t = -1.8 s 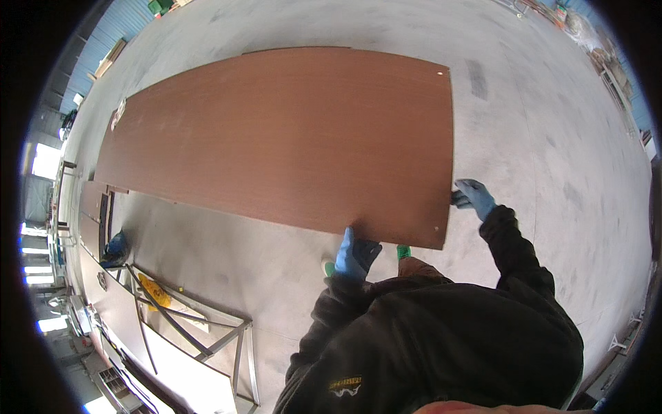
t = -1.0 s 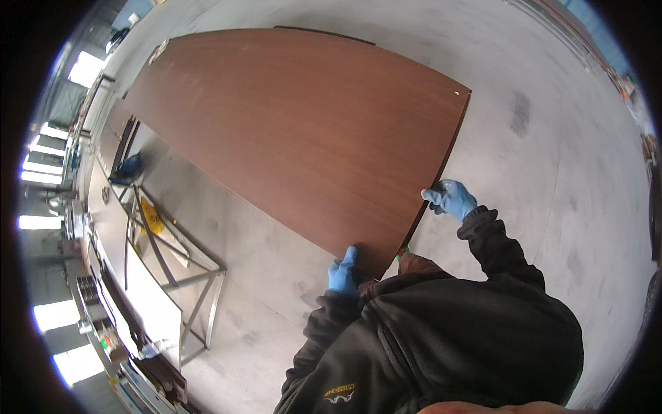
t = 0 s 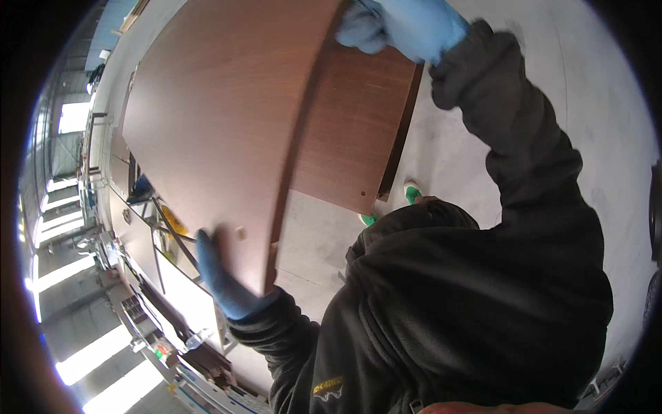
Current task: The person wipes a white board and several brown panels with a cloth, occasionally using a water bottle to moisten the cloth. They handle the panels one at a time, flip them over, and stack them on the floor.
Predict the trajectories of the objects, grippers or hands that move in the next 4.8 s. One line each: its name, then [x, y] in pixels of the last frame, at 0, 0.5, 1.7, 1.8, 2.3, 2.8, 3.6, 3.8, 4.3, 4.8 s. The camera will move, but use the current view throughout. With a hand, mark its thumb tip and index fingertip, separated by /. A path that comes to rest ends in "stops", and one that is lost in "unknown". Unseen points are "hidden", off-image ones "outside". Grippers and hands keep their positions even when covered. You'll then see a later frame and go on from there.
long brown wooden panel: [212, 114] [124, 129] [215, 106] [221, 108] [240, 98] [190, 134] [275, 53] stops
small square brown panel: hidden hidden hidden hidden hidden hidden hidden [196, 143] [168, 154] [167, 156]
left hand: [195, 243]/[224, 222] [112, 268]/[142, 288] [281, 201]/[304, 194] [295, 195]/[315, 191] [340, 181]/[351, 186] [296, 210]/[307, 226] [177, 153]/[184, 151] [177, 145]/[183, 144] [183, 157]/[191, 156] [167, 158]/[172, 153]

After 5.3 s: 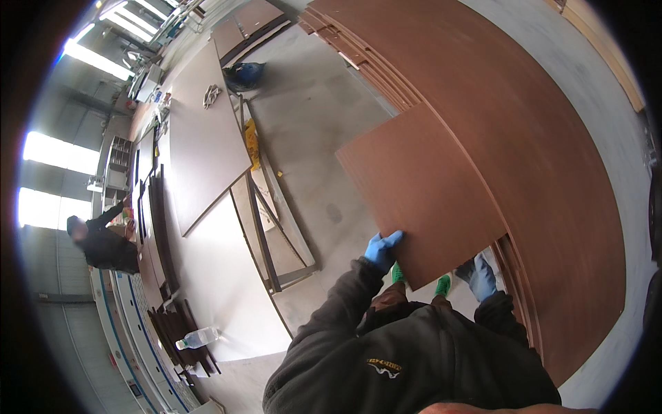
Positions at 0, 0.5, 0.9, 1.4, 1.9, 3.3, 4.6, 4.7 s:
small square brown panel: [424, 191] [403, 212] [395, 235] [336, 289] [284, 301] [239, 285] stops
off-white wiping cloth: [212, 95] [212, 95] [212, 95] [212, 95] [212, 95] [212, 95] [207, 102] [198, 100]
left hand: [398, 231]/[404, 225] [361, 283]/[367, 275] [357, 323]/[360, 308] [318, 375]/[320, 359] [290, 372]/[286, 362] [240, 371]/[244, 370] [231, 181]/[234, 183] [226, 172]/[231, 174]
right hand: [476, 256]/[465, 252] [445, 277]/[443, 270] [440, 297]/[427, 290] [389, 339]/[385, 337] [316, 324]/[316, 323] [233, 244]/[245, 243] [207, 97]/[208, 98] [198, 100]/[201, 102]

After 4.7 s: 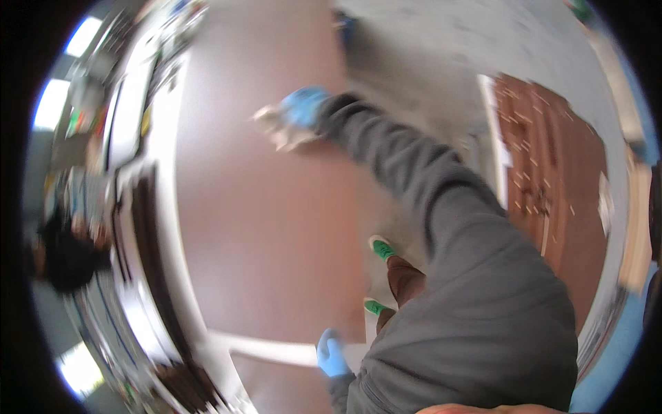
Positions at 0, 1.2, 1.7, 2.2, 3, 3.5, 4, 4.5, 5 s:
off-white wiping cloth: [281, 126] [336, 329] [312, 381] [442, 308] [288, 404] [272, 378] [268, 396] stops
clear plastic water bottle: [231, 409] [231, 409] [231, 409] [231, 409] [231, 409] [231, 409] [228, 408] outside outside
left hand: [331, 340]/[329, 332] [301, 350]/[317, 329] [326, 391]/[332, 374] [343, 403]/[348, 391] outside outside/[297, 413] [233, 403]/[226, 412] outside outside
right hand: [281, 129]/[283, 127] [342, 323]/[339, 320] [325, 390]/[321, 386] [423, 294]/[431, 283] [279, 411]/[276, 402] [289, 382]/[273, 385] [261, 398]/[258, 393] [257, 402]/[256, 394] [265, 401]/[265, 395]

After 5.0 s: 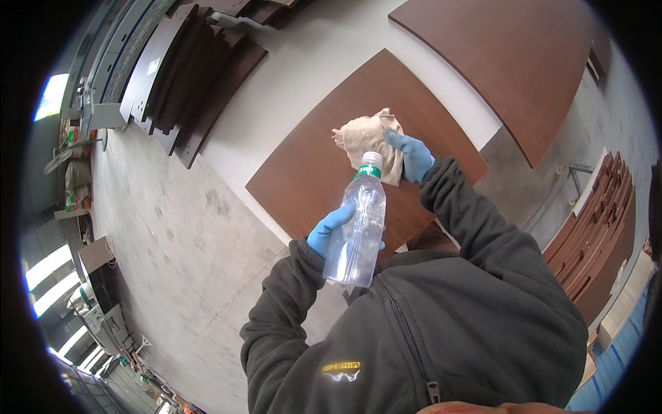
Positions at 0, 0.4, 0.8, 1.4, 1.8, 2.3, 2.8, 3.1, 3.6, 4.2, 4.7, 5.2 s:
small square brown panel: [362, 160] [362, 160] [362, 160] [362, 160] [362, 160] [357, 177] [365, 168] [367, 170] [362, 167] [362, 167] [365, 161] [367, 162]
off-white wiping cloth: [368, 140] [379, 140] [372, 146] [396, 102] [335, 116] [389, 62] [314, 207] [254, 179] [380, 220] [335, 185] [356, 176] [411, 204]
clear plastic water bottle: [358, 223] [362, 225] [359, 224] [290, 157] [211, 134] stops
left hand: [345, 206]/[375, 210] [352, 209]/[379, 214] [352, 207]/[374, 213] [304, 177]/[289, 146] [229, 125]/[203, 128] [351, 269]/[324, 273] [355, 268]/[328, 276] [355, 265]/[331, 273] [338, 275]/[344, 262] [336, 276]/[336, 264] [333, 277]/[335, 266] [330, 275]/[332, 265]
right hand: [385, 129]/[367, 133] [396, 127]/[376, 135] [390, 130]/[372, 140] [421, 91]/[409, 92] [326, 137]/[325, 118] [379, 81]/[381, 58] [325, 216]/[314, 210] [267, 196]/[248, 187] [392, 241]/[379, 226] [340, 208]/[323, 192] [353, 185]/[350, 177] [416, 224]/[411, 203]

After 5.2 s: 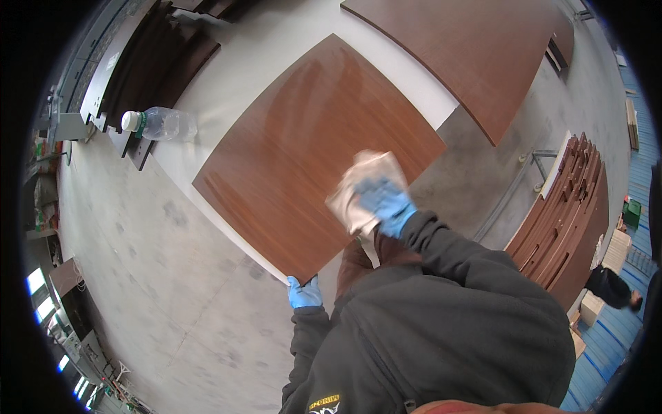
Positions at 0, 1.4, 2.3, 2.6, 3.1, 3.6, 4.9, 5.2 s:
small square brown panel: [319, 153] [312, 156] [375, 176] [353, 164] [237, 163] [290, 168] stops
off-white wiping cloth: [366, 190] [346, 208] [511, 52] outside [338, 49] [246, 227] [232, 91] [331, 67]
left hand: [288, 276]/[289, 266] [283, 282]/[295, 268] [296, 368]/[277, 347] [310, 380]/[279, 368] [180, 309]/[184, 310] [243, 275]/[246, 266] [252, 274]/[261, 261] [251, 274]/[259, 261]
right hand: [373, 211]/[366, 189] [354, 228]/[339, 211] [519, 67]/[508, 53] outside [357, 25]/[340, 32] [269, 243]/[246, 243] [239, 111]/[234, 97] [320, 92]/[324, 66]

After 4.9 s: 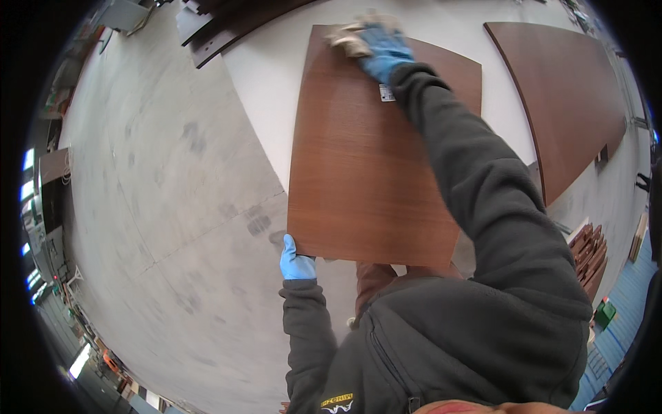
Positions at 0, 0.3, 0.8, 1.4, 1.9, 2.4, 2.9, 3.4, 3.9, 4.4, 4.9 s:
small square brown panel: [381, 150] [381, 148] [382, 146] [381, 151] [379, 149] [380, 152] [375, 150] [374, 149] [368, 156] [372, 152] [374, 146]
off-white wiping cloth: [360, 36] [462, 72] [313, 224] [354, 249] [335, 231] [307, 176] [437, 69] [405, 243] [420, 205] [435, 162] [283, 189]
left hand: [286, 236]/[298, 225] [285, 236]/[296, 224] [282, 234]/[294, 223] [264, 240]/[295, 224] [283, 232]/[295, 223] [280, 232]/[290, 222] [277, 233]/[286, 224] [274, 233]/[284, 223] [272, 233]/[280, 225] [274, 233]/[284, 224] [275, 234]/[285, 222]
right hand: [358, 59]/[356, 43] [440, 87]/[455, 67] [315, 233]/[296, 226] [370, 267]/[348, 265] [357, 244]/[339, 238] [308, 202]/[291, 187] [436, 72]/[436, 51] [418, 261]/[403, 251] [449, 88]/[454, 63] [440, 185]/[442, 158] [290, 211]/[271, 193]

